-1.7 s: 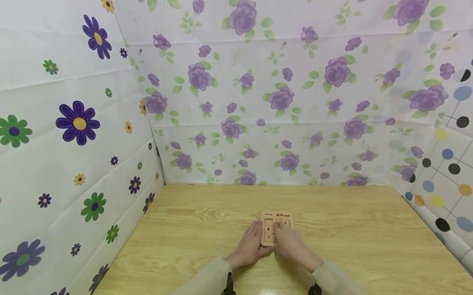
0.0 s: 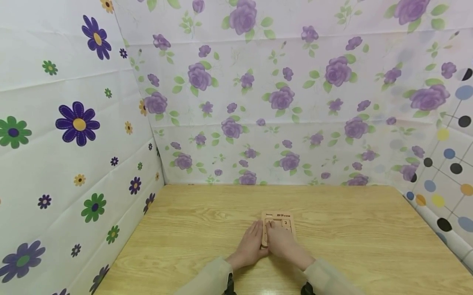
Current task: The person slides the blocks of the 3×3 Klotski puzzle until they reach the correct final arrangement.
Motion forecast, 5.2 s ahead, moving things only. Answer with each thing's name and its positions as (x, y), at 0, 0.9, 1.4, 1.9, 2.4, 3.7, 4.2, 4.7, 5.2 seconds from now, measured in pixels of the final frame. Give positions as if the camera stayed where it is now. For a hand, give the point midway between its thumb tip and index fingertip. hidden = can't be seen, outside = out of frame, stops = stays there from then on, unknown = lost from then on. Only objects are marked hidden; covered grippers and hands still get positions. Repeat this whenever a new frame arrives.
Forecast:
right hand: (264, 227) (276, 225) (277, 226) (274, 226) (272, 226) (275, 228) (280, 233) stops

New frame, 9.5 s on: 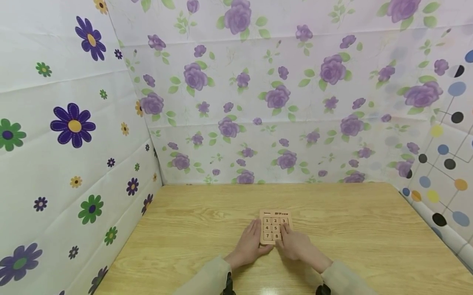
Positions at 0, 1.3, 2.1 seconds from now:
right hand: (276, 230) (269, 242) (269, 243)

